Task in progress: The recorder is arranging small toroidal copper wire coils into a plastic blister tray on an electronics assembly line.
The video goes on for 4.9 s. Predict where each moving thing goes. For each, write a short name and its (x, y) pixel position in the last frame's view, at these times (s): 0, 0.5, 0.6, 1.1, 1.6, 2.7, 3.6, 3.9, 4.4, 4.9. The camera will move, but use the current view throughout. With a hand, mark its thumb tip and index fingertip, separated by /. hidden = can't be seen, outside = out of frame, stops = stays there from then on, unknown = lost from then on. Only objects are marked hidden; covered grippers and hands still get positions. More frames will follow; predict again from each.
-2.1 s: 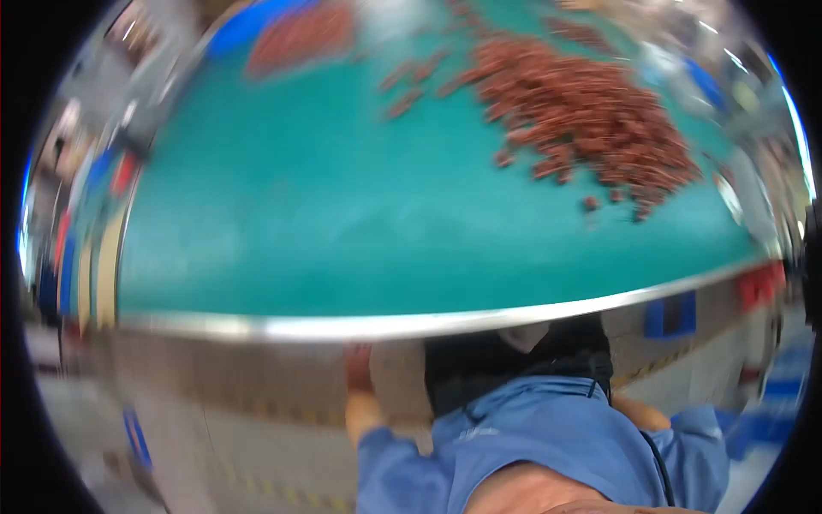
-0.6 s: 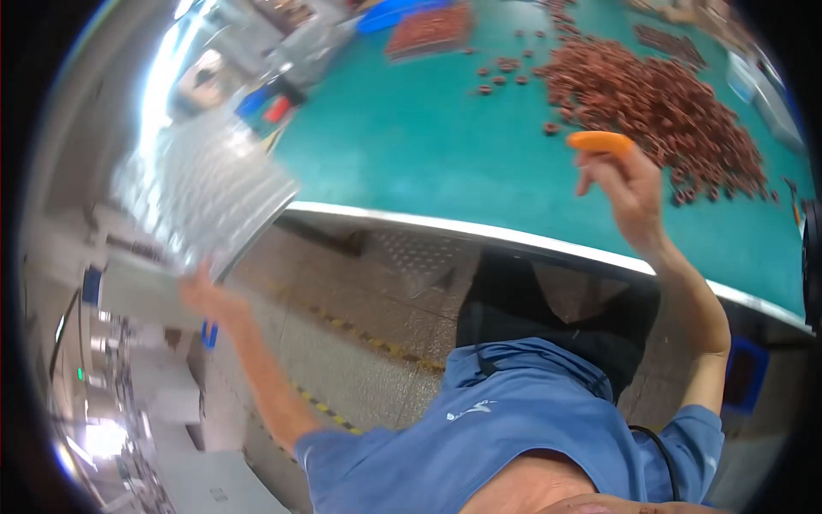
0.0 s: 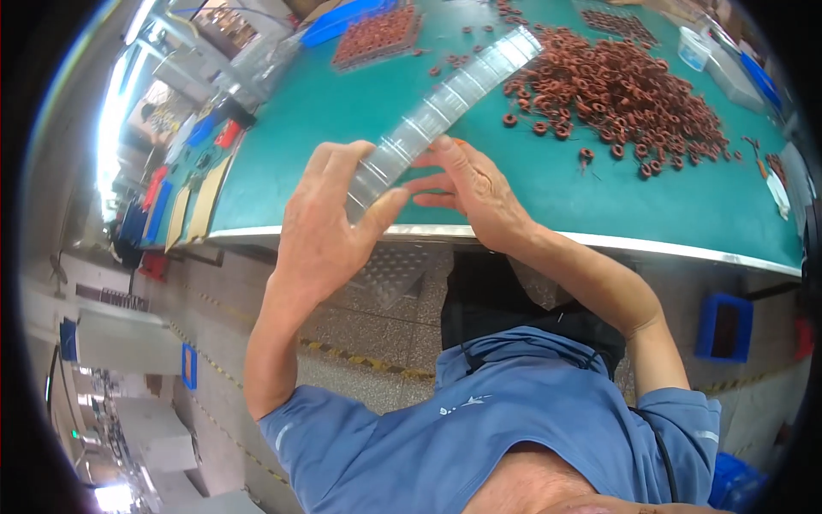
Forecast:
clear plastic blister tray: (437, 118) (495, 141) (500, 142) (498, 153) (353, 143) (388, 159) stops
stack of clear blister trays: (446, 122) (516, 150) (523, 151) (523, 164) (552, 179) (217, 276) (376, 283) (384, 284) (407, 298) hidden
left hand: (388, 189)/(363, 145) (496, 185)/(481, 190) (511, 180)/(493, 192) (499, 168)/(484, 181) (238, 124)/(247, 128) (267, 368)/(250, 356) (378, 282)/(381, 275) (414, 276)/(407, 276) (418, 275)/(423, 269) (440, 312)/(442, 308)
right hand: (446, 134)/(420, 145) (538, 155)/(483, 157) (541, 164)/(484, 162) (550, 189)/(497, 171) (631, 198)/(581, 175) (327, 355)/(266, 291) (451, 300)/(439, 289) (460, 303)/(447, 293) (478, 282)/(467, 276) (478, 299)/(461, 287)

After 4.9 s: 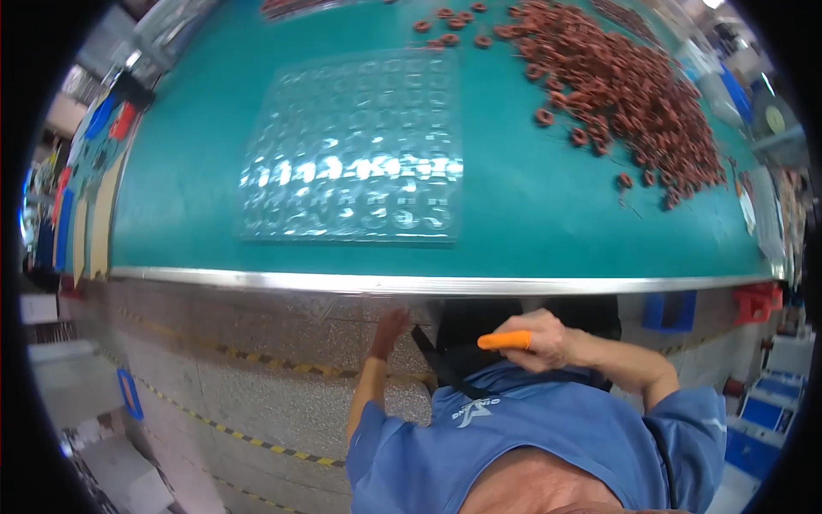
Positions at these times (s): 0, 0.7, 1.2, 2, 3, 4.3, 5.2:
clear plastic blister tray: (360, 148) (368, 131) (308, 146) (337, 149) (424, 144) stops
toroidal copper coil: hidden outside outside outside (561, 78) (504, 235) (568, 308)
left hand: (404, 313)/(404, 306) (422, 228)/(400, 184) (351, 234)/(334, 202) (384, 239)/(380, 206) (516, 253)/(498, 203) (498, 225)/(515, 215) (558, 288)/(579, 296)
right hand: (504, 347)/(488, 340) (550, 65)/(535, 49) (476, 46)/(461, 40) outside (575, 53)/(564, 51) (557, 251)/(566, 210) (598, 288)/(583, 245)

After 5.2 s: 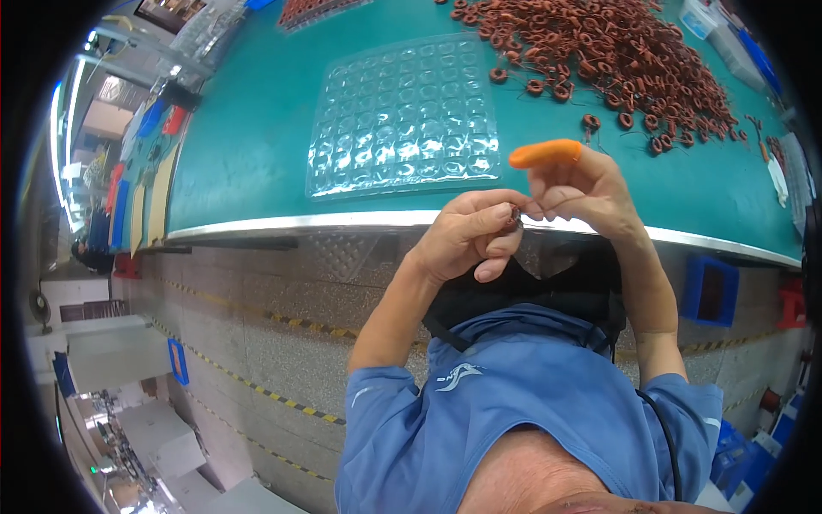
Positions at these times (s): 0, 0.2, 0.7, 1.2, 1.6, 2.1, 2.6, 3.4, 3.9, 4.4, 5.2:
clear plastic blister tray: (403, 116) (403, 116) (403, 116) (403, 116) (403, 116) (403, 116) (403, 116) (403, 116) (403, 116) (403, 116) (357, 97)
toroidal copper coil: (511, 215) (511, 211) (518, 217) (517, 208) (495, 191) (515, 184) (503, 171) (522, 178) (502, 191) (496, 182) (487, 88)
left hand: (505, 201)/(536, 213) (503, 201)/(537, 211) (528, 226)/(537, 196) (520, 210)/(537, 189) (505, 194)/(502, 166) (518, 195)/(520, 168) (518, 177)/(509, 150) (523, 177)/(538, 182) (512, 187)/(528, 181) (498, 198)/(489, 155) (362, 123)/(350, 102)
right hand: (544, 198)/(522, 160) (538, 190)/(528, 183) (551, 170)/(529, 153) (565, 139)/(544, 149) (565, 165)/(552, 172) (542, 164)/(528, 181) (539, 154)/(541, 162) (553, 132)/(531, 154) (561, 149)/(571, 104) (512, 166)/(505, 138) (496, 59)/(489, 46)

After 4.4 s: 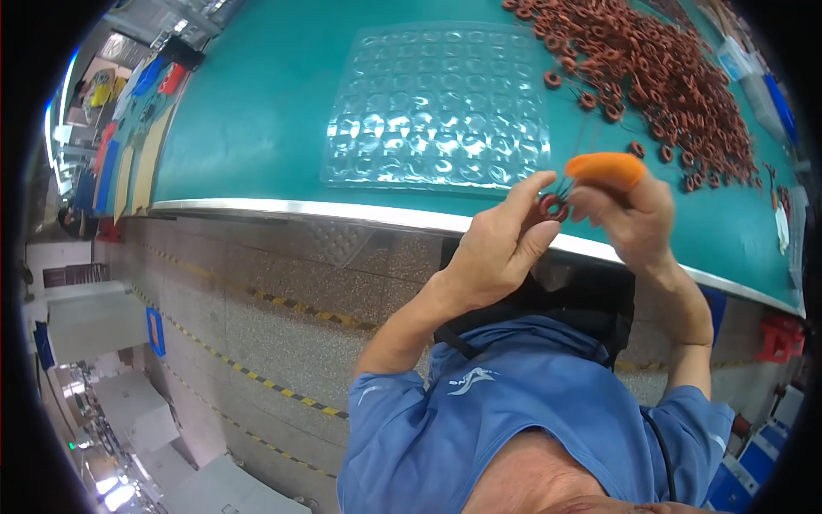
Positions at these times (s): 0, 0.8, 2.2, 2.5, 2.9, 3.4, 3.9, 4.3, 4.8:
clear plastic blister tray: (439, 108) (391, 74) (461, 124) stops
toroidal copper coil: (552, 207) (559, 101) (358, 61) (364, 65) stops
toroidal copper coil: (552, 80) (552, 80) (552, 80) (552, 80) (552, 80) (572, 82) (590, 85) (659, 98) (641, 140)
left hand: (552, 225)/(548, 174) (398, 106)/(386, 79) (500, 190)/(515, 162) (486, 180)/(508, 153) (455, 181)/(480, 159) (456, 169)/(476, 148) (479, 155)/(489, 135) (633, 88)/(635, 90) (617, 150)/(615, 134)
right hand: (577, 196)/(575, 163) (578, 74)/(570, 56) (348, 43)/(348, 38) outside (576, 125)/(573, 103) (569, 87)/(564, 72) (581, 91)/(574, 69) (644, 106)/(643, 72) (637, 116)/(620, 109)

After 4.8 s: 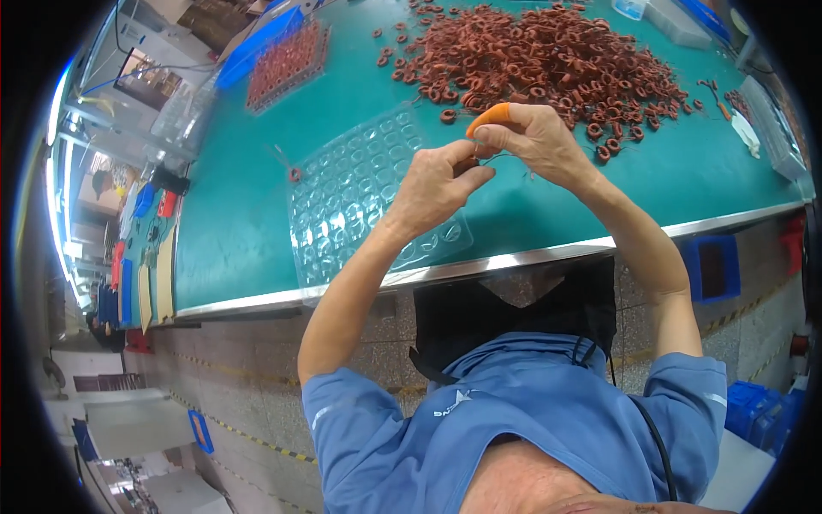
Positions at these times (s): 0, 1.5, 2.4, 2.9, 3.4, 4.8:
toroidal copper coil: (473, 157) (426, 165) (441, 193) (435, 188) (430, 188) (393, 203)
left hand: (488, 168)/(488, 153) (449, 168)/(448, 150) (455, 188)/(467, 182) (450, 187)/(438, 167) (447, 200)/(427, 181) (410, 213)/(388, 188)
right hand: (484, 130)/(477, 130) (473, 144)/(469, 156) (467, 161)/(465, 161) (452, 172)/(454, 182) (444, 179)/(457, 179) (382, 187)/(378, 175)

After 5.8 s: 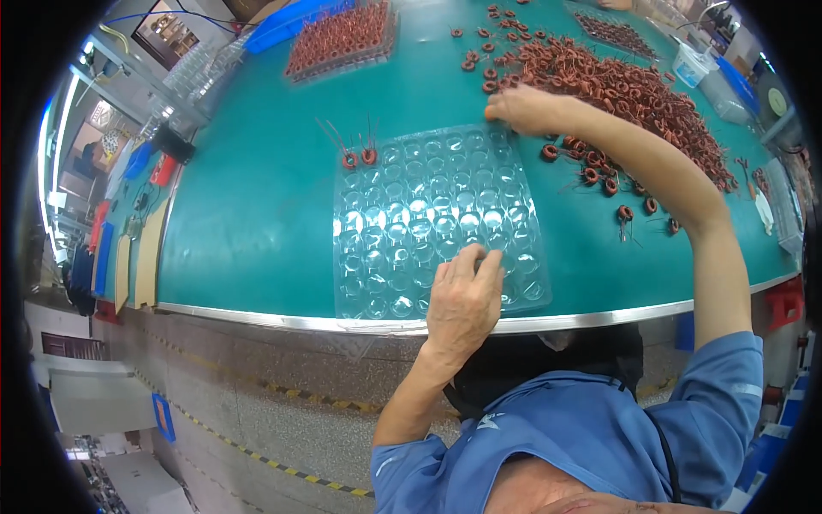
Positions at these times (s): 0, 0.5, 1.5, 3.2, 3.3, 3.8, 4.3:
toroidal copper coil: hidden (544, 89) (588, 213) (562, 241) (561, 257) (557, 252) (567, 260)
left hand: (502, 273)/(501, 253) (510, 236)/(497, 202) (581, 199)/(589, 190) (551, 232)/(558, 238) (550, 238)/(557, 248) (554, 261)/(550, 236) (573, 266)/(565, 246)
right hand: (513, 115)/(500, 115) (552, 74)/(548, 76) (607, 239)/(595, 178) (602, 199)/(577, 211) (603, 207)/(579, 218) (590, 202)/(581, 224) (591, 212)/(584, 229)

